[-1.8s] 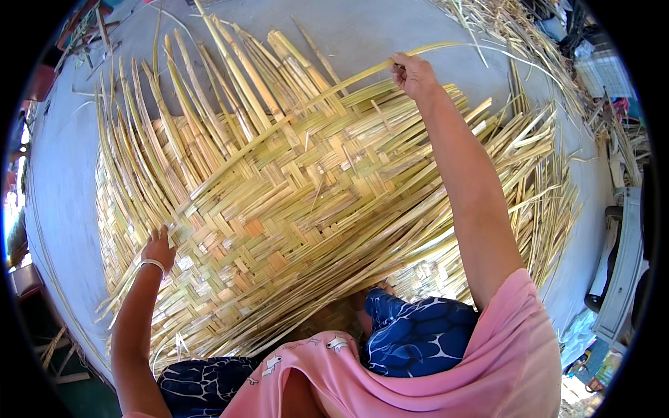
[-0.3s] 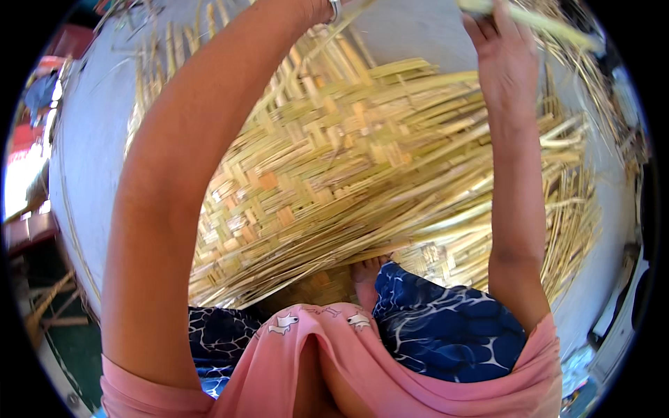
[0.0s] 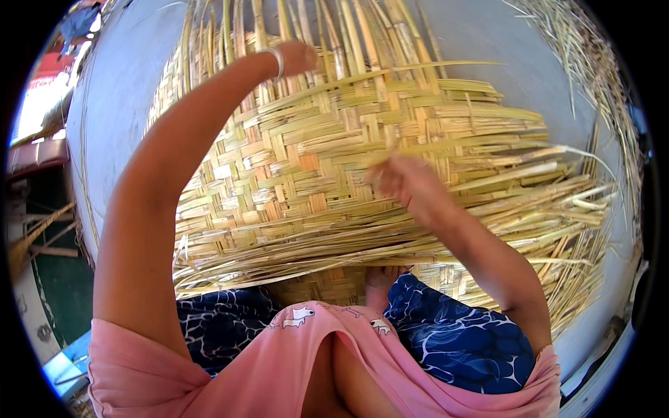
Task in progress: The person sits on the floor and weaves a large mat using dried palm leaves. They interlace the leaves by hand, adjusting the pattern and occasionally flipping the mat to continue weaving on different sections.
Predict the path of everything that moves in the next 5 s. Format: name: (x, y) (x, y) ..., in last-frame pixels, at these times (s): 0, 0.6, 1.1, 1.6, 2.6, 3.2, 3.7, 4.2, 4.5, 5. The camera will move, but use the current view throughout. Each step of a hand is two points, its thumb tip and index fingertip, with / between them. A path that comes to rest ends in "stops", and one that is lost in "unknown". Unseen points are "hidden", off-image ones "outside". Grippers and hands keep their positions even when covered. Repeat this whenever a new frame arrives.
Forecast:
long yellow-green leaf strip: (326, 86) (270, 81) (271, 84) (281, 87) (317, 96) (333, 76) (311, 74) (322, 76) (328, 82) (332, 91)
left hand: (321, 69)/(309, 63) (277, 89)/(265, 93) (278, 87)/(273, 93) (281, 97)/(280, 91) (281, 104)/(280, 99) (333, 83)/(324, 85) (316, 75)/(311, 80) (324, 78)/(320, 81) (326, 82)/(324, 81) (315, 92)/(315, 84)
right hand: (392, 153)/(376, 167) (304, 42)/(307, 39) (281, 35)/(291, 31) (284, 37)/(286, 36) (351, 82)/(344, 78) (370, 55)/(361, 54) (329, 51)/(346, 48) (327, 43)/(324, 39) (359, 42)/(360, 40) (387, 75)/(387, 74)

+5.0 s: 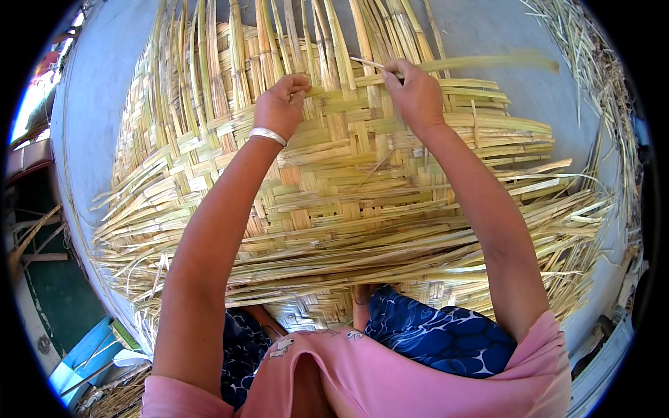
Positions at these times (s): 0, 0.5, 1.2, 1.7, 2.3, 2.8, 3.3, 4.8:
long yellow-green leaf strip: (322, 90) (391, 74) (371, 54) (367, 53) (373, 61) (387, 71) (386, 84) (378, 80)
left hand: (302, 90)/(303, 81) (386, 80)/(379, 73) (373, 58)/(359, 62) (368, 54)/(360, 62) (374, 64)/(365, 66) (376, 70)/(372, 66) (368, 84)/(370, 82) (374, 101)/(360, 64)
right hand: (387, 73)/(388, 72) (450, 72)/(443, 64) (409, 34)/(410, 33) (390, 35)/(394, 31) (398, 46)/(397, 40) (435, 58)/(434, 55) (439, 74)/(441, 73) (440, 76)/(442, 75)

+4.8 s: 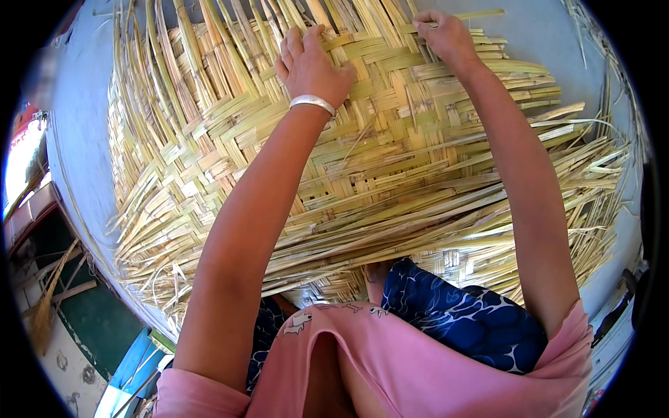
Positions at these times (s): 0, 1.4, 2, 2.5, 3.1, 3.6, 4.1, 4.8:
long yellow-green leaf strip: (341, 42) (352, 49) (359, 49) (353, 47) stops
long pale leaf strip: hidden hidden hidden hidden (363, 204) (442, 165) (157, 337) (202, 190)
left hand: (345, 65)/(319, 30) (337, 69)/(326, 38) (342, 69)/(335, 43) (343, 70)/(336, 43) (348, 164)/(343, 158) (350, 172)/(345, 166) unknown
right hand: (414, 23)/(419, 21) (416, 20)/(414, 17) (433, 41)/(423, 30) (418, 69)/(406, 54) (371, 210)/(368, 199) (385, 149)/(370, 136) (319, 180)/(328, 156) (409, 96)/(421, 87)

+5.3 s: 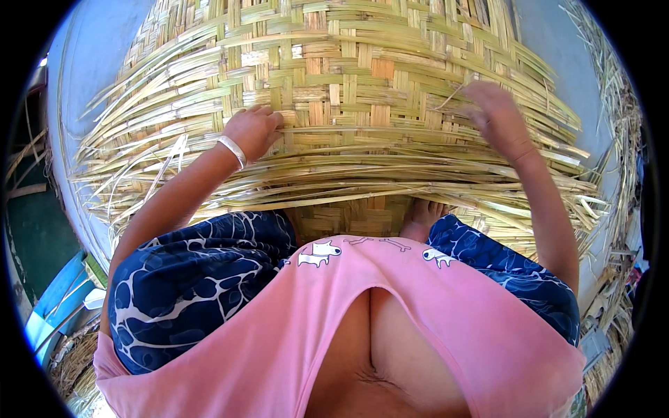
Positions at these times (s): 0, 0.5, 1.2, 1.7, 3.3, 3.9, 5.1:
thin yellowish leaf strip: (361, 130) (376, 91) (399, 91) (406, 85) hidden hidden hidden
left hand: (278, 130)/(273, 123) (263, 100)/(251, 99) (227, 100)/(205, 106) (220, 110)/(198, 109) unknown
right hand: (472, 108)/(469, 90) (476, 122)/(477, 112) (470, 110)/(483, 112) (482, 100)/(488, 104) (543, 107)/(547, 102) (540, 100)/(541, 92) (441, 187)/(439, 174)

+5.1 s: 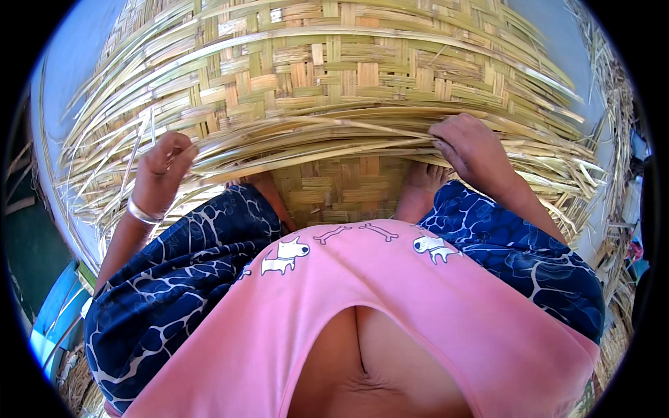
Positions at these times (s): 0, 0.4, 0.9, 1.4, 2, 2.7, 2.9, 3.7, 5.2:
thin tan leaf strip: (314, 121) (328, 112) (356, 95) (374, 62) (370, 25) (477, 17) (371, 37) (376, 35) (309, 150)
left hand: (195, 151)/(191, 150) (151, 140)/(154, 142) (142, 123)/(141, 125) (119, 118)/(119, 118) (84, 110)/(83, 113) (124, 38)/(118, 9) (271, 39)/outside (247, 33)/(237, 35) (118, 225)/(121, 220)
right hand: (441, 146)/(438, 132) (456, 147)/(454, 127) (487, 131)/(489, 117) (512, 107)/(509, 98) (512, 95)/(506, 83) (515, 80)/(506, 71) (475, 88)/(461, 70) (501, 90)/(497, 78) (562, 182)/(554, 177)

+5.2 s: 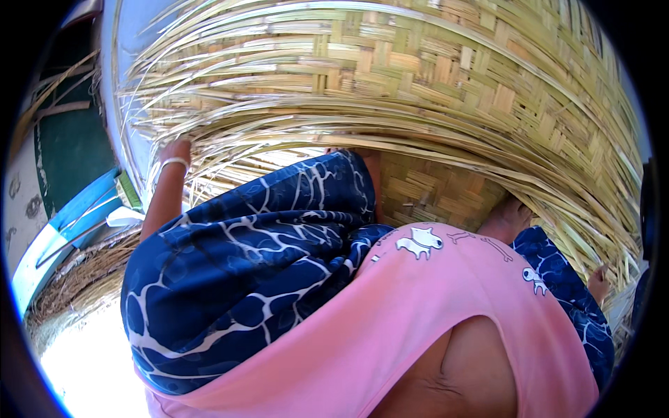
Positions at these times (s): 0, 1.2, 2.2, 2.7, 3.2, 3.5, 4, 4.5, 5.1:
long pale leaf strip: (402, 13) (402, 13) (402, 13) (402, 13) (402, 13) (402, 13) (402, 13) (445, 45) (445, 50)
thick golden leaf strip: (434, 155) (434, 155) (472, 169) (477, 178) (487, 185) (490, 185) (526, 180) (526, 180) hidden
left hand: (184, 147)/(188, 143) (331, 95)/(325, 89) (373, 127)/(381, 107) (422, 123)/(431, 112) (420, 153)/(444, 134) (417, 115)/(417, 101) (415, 116)/(414, 105) (426, 11)/outside unknown
right hand: (605, 263)/(601, 255) (580, 206)/(565, 209) (573, 203)/(567, 196) (551, 204)/(531, 212) (561, 201)/(545, 196) (561, 201)/(543, 197) (538, 205)/(517, 212) (558, 220)/(547, 223) (601, 101)/(589, 103)

